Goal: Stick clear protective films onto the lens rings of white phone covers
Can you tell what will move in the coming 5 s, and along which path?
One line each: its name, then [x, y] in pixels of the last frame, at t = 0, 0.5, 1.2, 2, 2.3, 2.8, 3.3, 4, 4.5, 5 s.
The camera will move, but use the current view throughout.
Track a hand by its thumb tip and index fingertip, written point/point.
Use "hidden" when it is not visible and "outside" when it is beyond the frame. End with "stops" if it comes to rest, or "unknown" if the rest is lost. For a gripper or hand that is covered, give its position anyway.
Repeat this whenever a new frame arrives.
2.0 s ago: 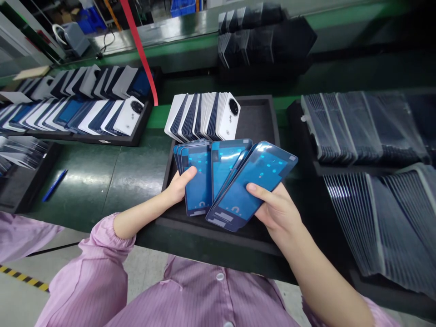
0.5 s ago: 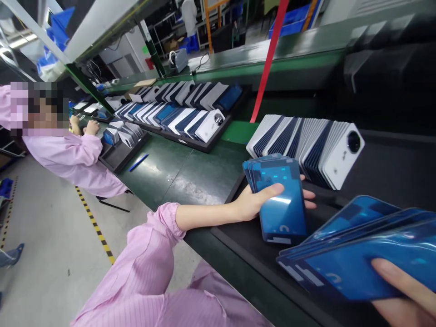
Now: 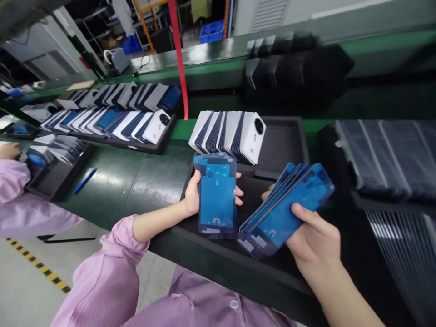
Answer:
stack of phone covers with blue inner film: [287, 209] [286, 210] [286, 209] [278, 206] [279, 205] [279, 206] [273, 206] [281, 201] [283, 201] [282, 205]
smaller bunch of phone covers with blue inner film: [217, 194] [217, 193] [218, 194] [215, 184] [216, 189] [216, 190] [213, 179] [218, 190] [219, 192] [220, 194]
left hand: [199, 167]/[238, 177] [202, 169]/[239, 177] [206, 169]/[238, 176] [216, 174]/[232, 170] [198, 168]/[236, 173] [205, 171]/[238, 174] [225, 182]/[226, 172] [221, 176]/[230, 175] [218, 187]/[231, 177] [220, 191]/[230, 181]
right hand: [286, 198]/[282, 185] [286, 199]/[282, 185] [288, 197]/[283, 187] [276, 198]/[278, 182] [282, 194]/[282, 182] [283, 196]/[283, 182] [275, 199]/[276, 186] [291, 193]/[291, 182] [293, 193]/[293, 180] [291, 194]/[289, 182]

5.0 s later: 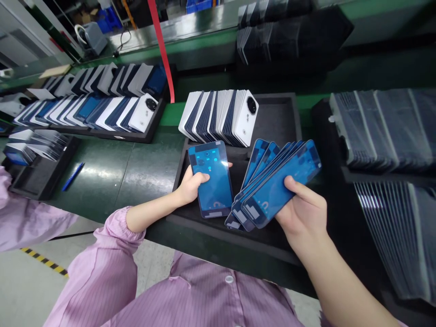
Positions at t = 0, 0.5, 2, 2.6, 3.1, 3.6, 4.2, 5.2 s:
stack of phone covers with blue inner film: [274, 184] [255, 192] [257, 195] [258, 195] [253, 197] [253, 197] [250, 197] [243, 196]
left hand: [211, 176]/[222, 165] [234, 216]/[238, 179] [269, 240]/[280, 170] [267, 210]/[266, 153] [263, 209]/[263, 157] [262, 206]/[260, 157] [263, 209]/[256, 158] [259, 213]/[242, 160]
right hand: [282, 174]/[281, 161] [242, 205]/[259, 178] [225, 228]/[226, 187] [238, 224]/[229, 186] [243, 229]/[227, 186] [241, 227]/[228, 186] [239, 229]/[226, 189] [226, 224]/[231, 183]

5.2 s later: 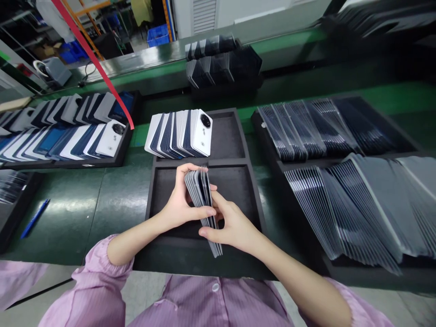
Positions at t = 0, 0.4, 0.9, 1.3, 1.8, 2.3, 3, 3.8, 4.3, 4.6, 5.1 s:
stack of phone covers with blue inner film: [204, 203] [203, 202] [202, 202] [202, 202] [205, 199] [211, 202] [223, 230] [224, 232] [222, 231] [218, 230] [211, 226]
left hand: [214, 216]/[197, 172] [213, 217]/[197, 174] [214, 219]/[197, 175] [217, 227]/[200, 180] [221, 239]/[204, 186] [224, 247]/[209, 190] [222, 280]/[207, 198] [216, 287]/[207, 198] [217, 284]/[211, 204] [218, 280]/[206, 205] [221, 277]/[208, 206]

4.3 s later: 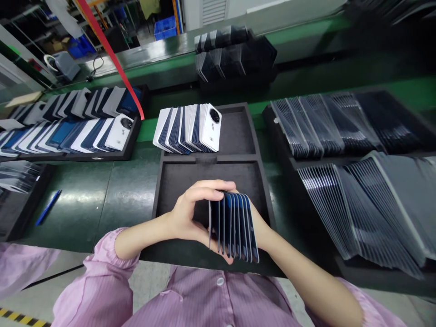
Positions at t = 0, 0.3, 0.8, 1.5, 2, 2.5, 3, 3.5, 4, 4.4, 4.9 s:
stack of phone covers with blue inner film: [233, 225] [228, 224] [221, 220] [213, 186] [213, 212] [218, 202] stops
left hand: [228, 276]/[225, 197] [229, 272]/[220, 198] [232, 270]/[221, 199] [229, 225]/[202, 159] [212, 233]/[209, 156] [234, 216]/[212, 166] [229, 220]/[213, 164] [233, 219]/[212, 164] [231, 212]/[212, 165] [227, 211]/[213, 165] [226, 209]/[214, 165]
right hand: [205, 230]/[206, 190] [205, 229]/[205, 190] [205, 222]/[205, 194] [217, 201]/[221, 191] [221, 219]/[207, 189] [209, 226]/[199, 193] [211, 228]/[202, 194] [212, 228]/[202, 200] [213, 228]/[201, 198] [213, 229]/[201, 194] [214, 230]/[202, 193]

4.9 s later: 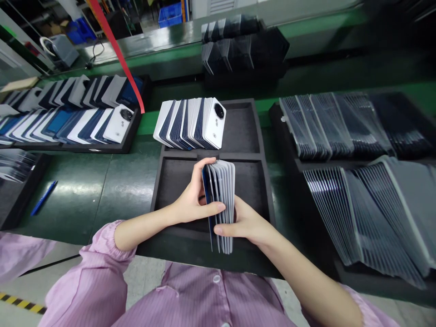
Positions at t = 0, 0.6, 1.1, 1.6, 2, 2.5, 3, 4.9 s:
stack of phone covers with blue inner film: [220, 201] [218, 201] [217, 201] [216, 200] [212, 201] [211, 201] [215, 199] hidden
left hand: [227, 209]/[216, 162] [224, 207]/[215, 161] [226, 207]/[214, 162] [227, 209]/[214, 161] [225, 208]/[215, 162] [225, 211]/[213, 164] [227, 196]/[215, 164] unknown
right hand: [214, 230]/[202, 191] [213, 233]/[203, 190] [212, 234]/[201, 188] [211, 236]/[201, 187] [213, 234]/[202, 185] [206, 228]/[202, 183] [208, 218]/[203, 189] unknown

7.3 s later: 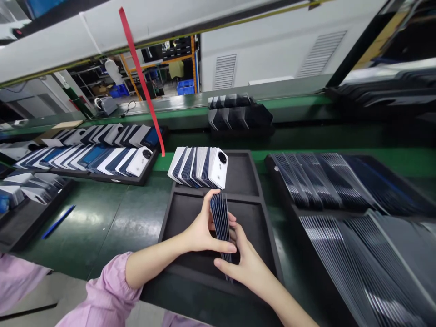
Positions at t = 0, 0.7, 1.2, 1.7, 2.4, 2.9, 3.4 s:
stack of phone covers with blue inner film: [222, 227] [222, 228] [216, 227] [211, 240] [211, 235] [217, 240] [218, 243]
blue pen: [59, 222] [59, 222] [60, 223] [213, 227] [228, 239] [268, 269] [263, 266]
left hand: [236, 257]/[219, 192] [171, 204]/[167, 189] [67, 214]/[62, 222] [214, 248]/[208, 238] [188, 222]/[220, 213] [200, 223]/[229, 215] [210, 243]/[231, 233]
right hand: [216, 257]/[222, 219] [218, 243]/[232, 214] [212, 245]/[232, 212] [221, 244]/[215, 220] [209, 248]/[218, 235] [231, 261]/[234, 254] [232, 268]/[240, 274]

